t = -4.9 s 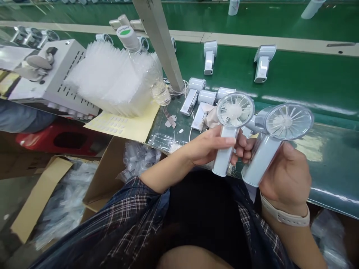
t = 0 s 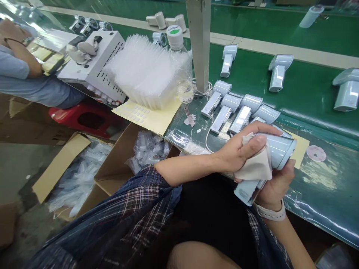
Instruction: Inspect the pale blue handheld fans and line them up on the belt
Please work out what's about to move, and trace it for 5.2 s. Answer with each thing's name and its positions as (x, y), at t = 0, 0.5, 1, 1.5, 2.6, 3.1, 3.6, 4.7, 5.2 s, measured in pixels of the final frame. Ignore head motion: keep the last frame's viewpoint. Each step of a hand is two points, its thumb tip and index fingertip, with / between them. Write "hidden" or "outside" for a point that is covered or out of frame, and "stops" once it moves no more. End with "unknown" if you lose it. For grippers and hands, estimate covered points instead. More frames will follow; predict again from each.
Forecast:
pale blue handheld fan: (265, 166) (268, 163) (270, 163) (262, 149) (271, 158) (279, 161) (287, 165) (263, 152) (254, 161)
off-white wiping cloth: (255, 161) (250, 156) (195, 98) (195, 119) (195, 119) (195, 119) (195, 119) (204, 113) (266, 137)
clear plastic bottle with white and green cap: (181, 66) (181, 66) (181, 66) (181, 66) (133, 95) (139, 105) (191, 64) (205, 80) (205, 80)
left hand: (278, 148)/(280, 138) (267, 130)/(273, 139) (204, 85)/(198, 86) (198, 84)/(187, 65) (164, 106)/(173, 104) (171, 115)/(181, 108) (205, 81)/(183, 49) (205, 115)/(202, 115) (283, 150)/(287, 115)
right hand: (288, 153)/(262, 148) (299, 156)/(248, 165) (293, 151)/(254, 158) (265, 149)/(242, 146) (284, 157)/(258, 157) (298, 163)/(270, 158) (311, 167)/(278, 156) (292, 146)/(248, 146) (274, 153)/(248, 143)

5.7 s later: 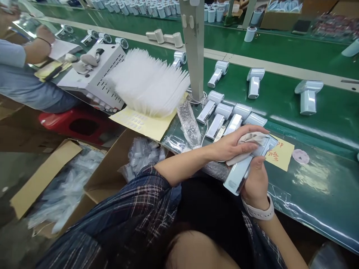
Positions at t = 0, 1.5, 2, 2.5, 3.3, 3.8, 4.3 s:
pale blue handheld fan: (247, 163) outside hidden hidden hidden hidden hidden
pale blue handheld fan: (308, 96) (308, 96) (308, 96) (295, 96) (188, 116) (193, 111) (187, 111)
pale blue handheld fan: hidden outside outside (328, 88) (211, 116) (225, 110) (219, 108)
off-white wiping cloth: (250, 143) hidden (142, 70) (187, 116) stops
clear plastic bottle with white and green cap: (189, 123) (172, 79) (179, 77) stops
white charging cable: (213, 160) (213, 160) (213, 160) (213, 160) (212, 161) (205, 158) (209, 161)
left hand: (262, 145)/(265, 138) (181, 87)/(162, 77) (164, 80)/(153, 62) (235, 121)/(249, 113) (177, 107)/(210, 118) (186, 101)/(222, 120) (181, 99)/(219, 114)
right hand: (261, 154)/(243, 144) outside unknown

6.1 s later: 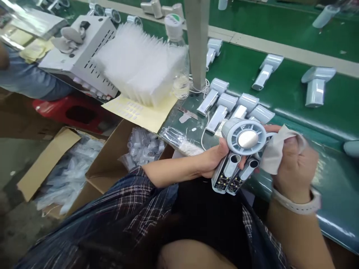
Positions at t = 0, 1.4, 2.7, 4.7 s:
pale blue handheld fan: (237, 151) (268, 98) (258, 123) hidden
pale blue handheld fan: (252, 161) (340, 143) (302, 146) (294, 148)
off-white wiping cloth: (279, 148) (281, 114) stops
left hand: (218, 137)/(237, 167) (284, 111)/(277, 115) (268, 153)/(255, 128) unknown
right hand: (281, 134)/(267, 129) (289, 156)/(296, 149) (284, 160)/(279, 151) (317, 155)/(276, 147)

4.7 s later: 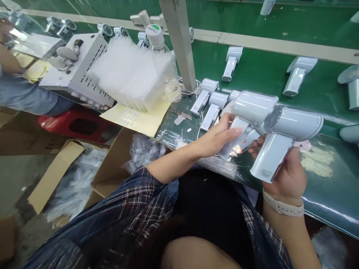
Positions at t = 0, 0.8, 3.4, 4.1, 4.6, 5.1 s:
pale blue handheld fan: hidden (257, 125) (269, 164) (306, 138) (324, 131) (324, 131)
pale blue handheld fan: (283, 139) (312, 147) hidden (343, 138) (352, 131) (352, 131)
pale blue handheld fan: hidden outside outside outside outside (345, 54)
off-white wiping cloth: (264, 107) (264, 107) hidden (250, 107) (237, 110) (237, 111)
right hand: (305, 143)/(268, 139) (320, 144)/(286, 147) unknown

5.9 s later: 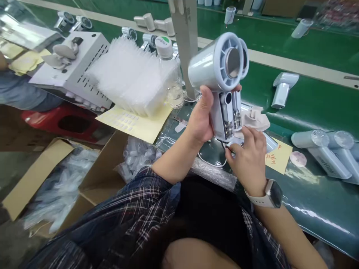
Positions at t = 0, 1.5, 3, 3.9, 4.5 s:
pale blue handheld fan: (220, 84) (208, 104) (258, 134) (249, 120) (250, 121)
pale blue handheld fan: (238, 88) (202, 86) (310, 151) (311, 144) (311, 140)
white charging cable: (210, 163) (213, 165) (221, 166) stops
left hand: (200, 81)/(233, 94) (196, 100)/(223, 119) (253, 143)/(255, 140) (254, 146)/(250, 126) (256, 146)/(250, 129)
right hand: (228, 148)/(228, 154) (220, 149)/(218, 160) (263, 163)/(272, 156) unknown

